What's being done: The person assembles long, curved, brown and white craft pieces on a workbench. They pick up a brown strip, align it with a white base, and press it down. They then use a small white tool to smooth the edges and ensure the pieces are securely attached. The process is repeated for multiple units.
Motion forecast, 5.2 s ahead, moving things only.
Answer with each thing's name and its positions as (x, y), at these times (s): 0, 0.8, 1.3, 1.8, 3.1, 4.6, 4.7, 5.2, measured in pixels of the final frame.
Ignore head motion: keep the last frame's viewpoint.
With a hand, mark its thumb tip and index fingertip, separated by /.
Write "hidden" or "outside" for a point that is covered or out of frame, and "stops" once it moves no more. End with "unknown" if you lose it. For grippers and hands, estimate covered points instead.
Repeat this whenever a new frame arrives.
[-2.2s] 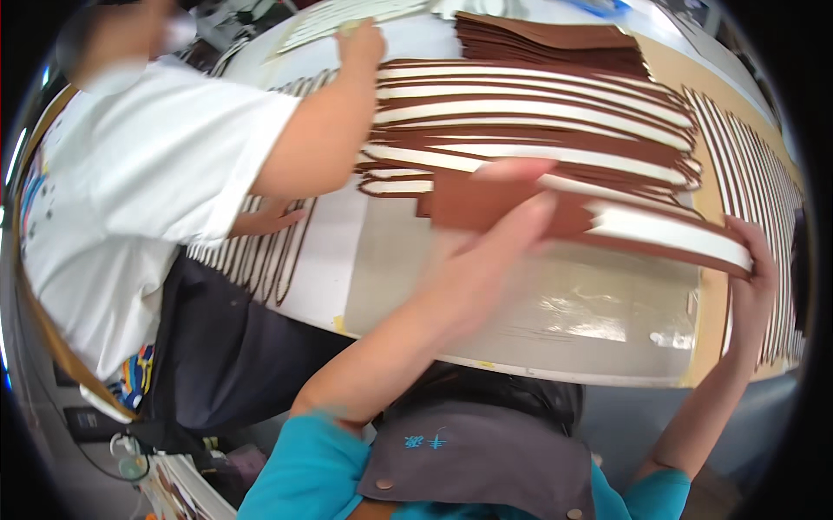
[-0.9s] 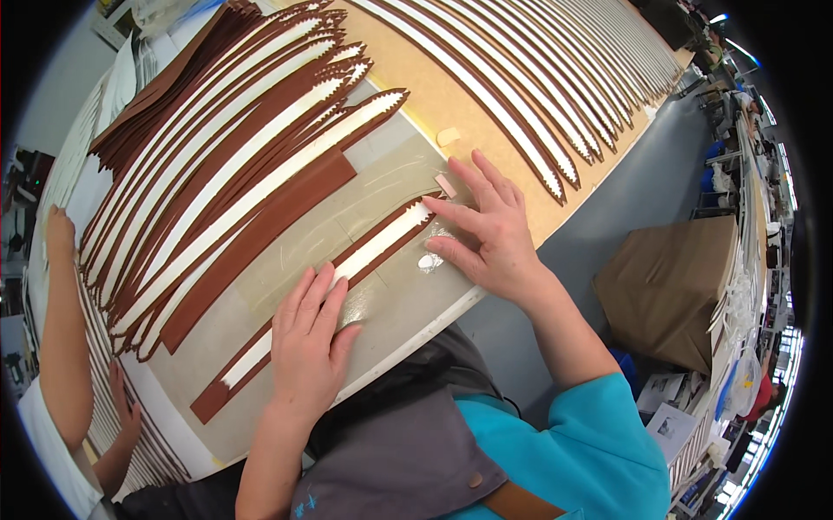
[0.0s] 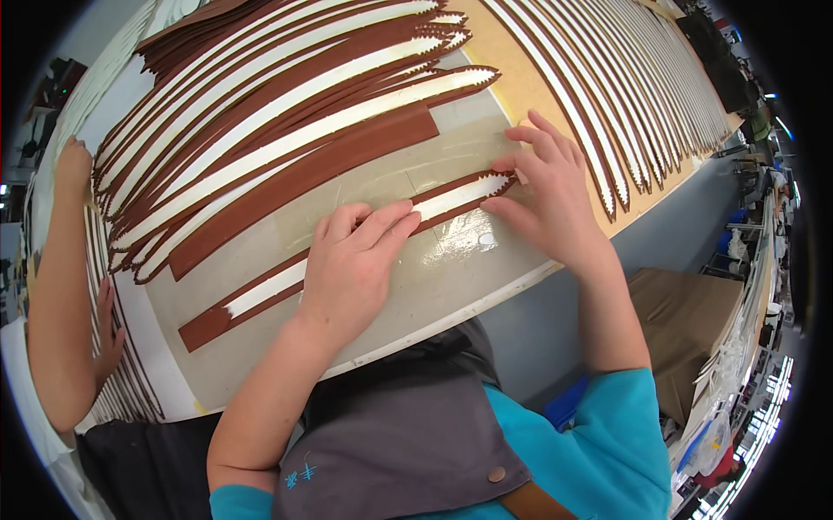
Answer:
brown leather strip with white insert: (351, 244) (300, 269) (295, 273) (302, 272) (299, 274) (292, 274) stops
left hand: (382, 250)/(411, 219) (402, 243)/(404, 209) (395, 246)/(394, 215) (385, 246)/(390, 214) (356, 260)/(361, 241) (383, 292)/(384, 245) (339, 282)/(338, 247) (342, 255)/(335, 232)
right hand: (500, 195)/(505, 165) (434, 222)/(420, 204) (427, 261)/(418, 216) (422, 278)/(415, 219) (407, 271)/(382, 231) (444, 254)/(425, 214) (435, 238)/(420, 199) (419, 223)/(410, 200)

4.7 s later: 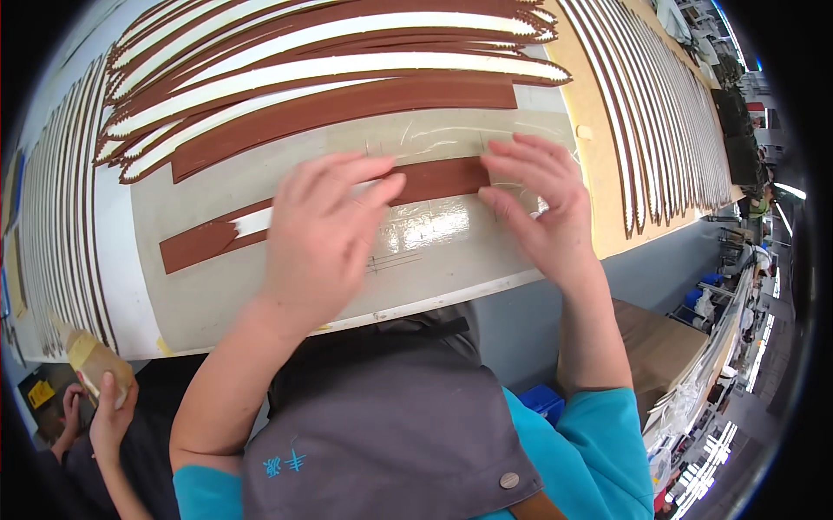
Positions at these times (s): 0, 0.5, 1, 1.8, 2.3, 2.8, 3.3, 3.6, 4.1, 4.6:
left hand: (378, 222)/(391, 183) (387, 195)/(388, 168) (369, 219)/(393, 182) (363, 214)/(389, 181) (389, 242)/(409, 200) (400, 249)/(411, 201) (193, 261)/(187, 235) (382, 279)/(398, 244) (405, 203)/(435, 171) (404, 206)/(439, 180)
right hand: (485, 204)/(484, 161) (470, 184)/(473, 159) (468, 237)/(475, 181) (466, 238)/(473, 174) (480, 242)/(481, 181) (482, 240)/(475, 178) (497, 183)/(505, 149) (548, 225)/(562, 212) (532, 227)/(540, 220) (526, 221)/(535, 222)

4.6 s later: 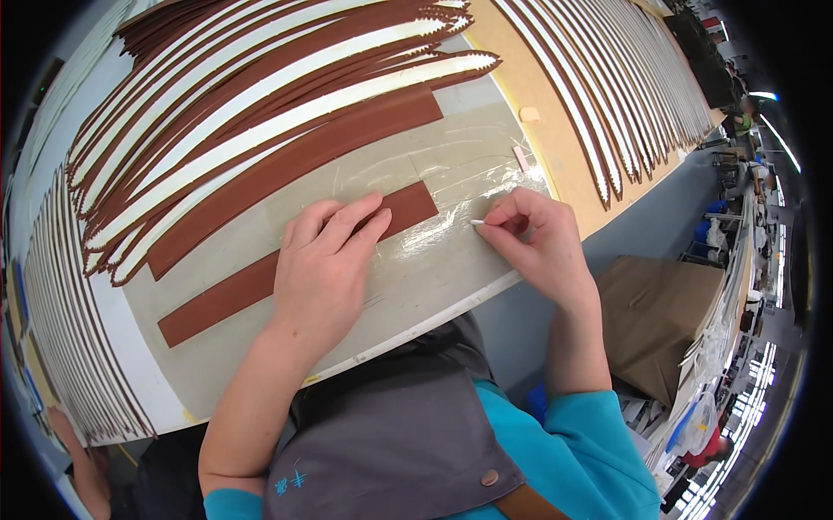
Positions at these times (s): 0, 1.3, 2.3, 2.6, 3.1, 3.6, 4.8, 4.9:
brown leather strip with white insert: (289, 264) (283, 272) (274, 272) (275, 267) (280, 263) (281, 264) (274, 268) (275, 268)
small white tool: (478, 222) (381, 194) (391, 174) (456, 130) (430, 156) (423, 161) (349, 206) (355, 206)
left hand: (358, 249)/(383, 216) (367, 253)/(374, 230) (333, 266)/(336, 247) (331, 260)/(336, 241) (330, 262)/(335, 242) (328, 264)/(335, 241) (322, 274)/(334, 246) (323, 275)/(335, 247)
right hand: (487, 227)/(497, 226) (387, 195)/(389, 188) (392, 172)/(396, 169) (465, 131)/(457, 123) (443, 157)/(433, 142) (435, 162)/(424, 149) (350, 202)/(351, 199) (357, 201)/(357, 198)

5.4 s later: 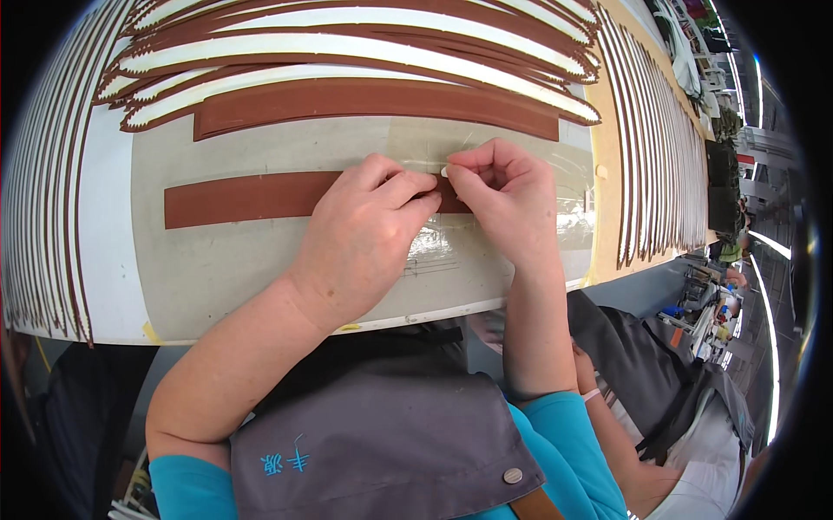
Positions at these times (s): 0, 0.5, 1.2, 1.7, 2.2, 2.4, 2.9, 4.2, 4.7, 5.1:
brown leather strip with white insert: (349, 192) (347, 191) (345, 191) (357, 187) (355, 183) (354, 181) outside (344, 194) (338, 193) (371, 113)
small white tool: (445, 170) (451, 211) (558, 195) (514, 214) (524, 216) (548, 218) (545, 213) (510, 242) (527, 235) (563, 202)
left hand: (404, 219)/(433, 197) (403, 218)/(432, 198) (408, 215)/(428, 200) (411, 218)/(434, 172) (416, 209)/(432, 172) (415, 208)/(424, 178) unknown
right hand: (454, 169)/(452, 167) (458, 210)/(459, 206) (562, 199)/(563, 178) (516, 221)/(514, 207) (525, 222)/(526, 208) (550, 225)/(550, 205) (547, 222)/(545, 204) (516, 247)/(516, 240) (529, 240)/(526, 232) (566, 203)/(558, 191)

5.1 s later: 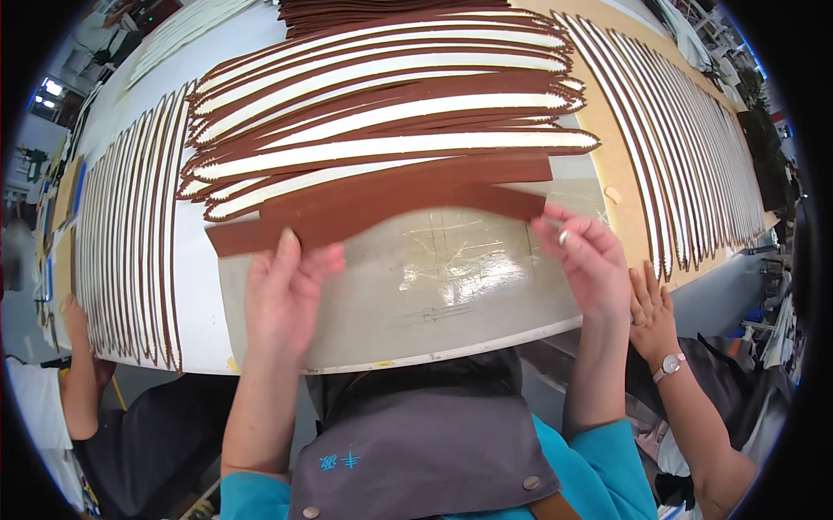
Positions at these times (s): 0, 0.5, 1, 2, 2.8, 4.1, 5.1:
brown leather strip with white insert: (384, 198) (374, 149) stops
brown leather strip: (410, 174) (410, 174) (421, 178) (436, 229) (396, 263) (380, 266) (387, 265)
small white tool: (564, 238) (551, 177) (571, 192) (603, 319) (533, 310) (502, 258) (543, 231)
left hand: (280, 234)/(302, 227) (318, 209)/(326, 200) (405, 213)/(411, 163) (397, 218)/(408, 174) (403, 306)/(428, 282) (430, 277)/(453, 256) (412, 283)/(439, 261)
right hand: (566, 238)/(557, 228) (553, 174)/(548, 169) (578, 191)/(567, 184) (605, 315)/(600, 311) (538, 313)/(535, 307) (510, 259)/(505, 250) (540, 236)/(536, 226)

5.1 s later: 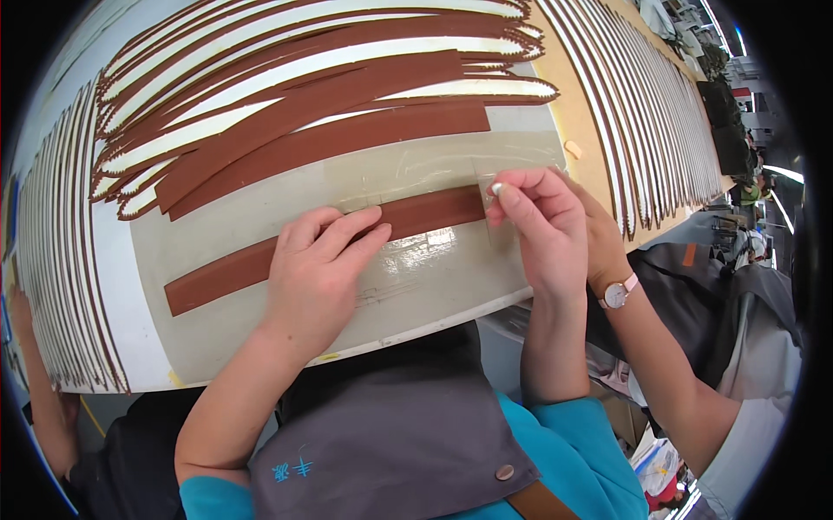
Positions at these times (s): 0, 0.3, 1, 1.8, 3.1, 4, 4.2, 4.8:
small white tool: (497, 188) (400, 206) (405, 206) (396, 200) (423, 197) (421, 233) (512, 217) hidden
left hand: (348, 257)/(377, 229) (354, 258)/(376, 229) (358, 259)/(379, 229) (360, 256)/(383, 228) (356, 258)/(381, 231) (354, 254)/(376, 229) (348, 254)/(374, 229) (213, 289)/(199, 257)
right hand: (495, 194)/(488, 182) (408, 205)/(409, 199) (412, 208)/(413, 205) (403, 199)/(403, 194) (427, 194)/(431, 191) (430, 235)/(431, 232) (516, 221)/(515, 212) (502, 227)/(511, 205)

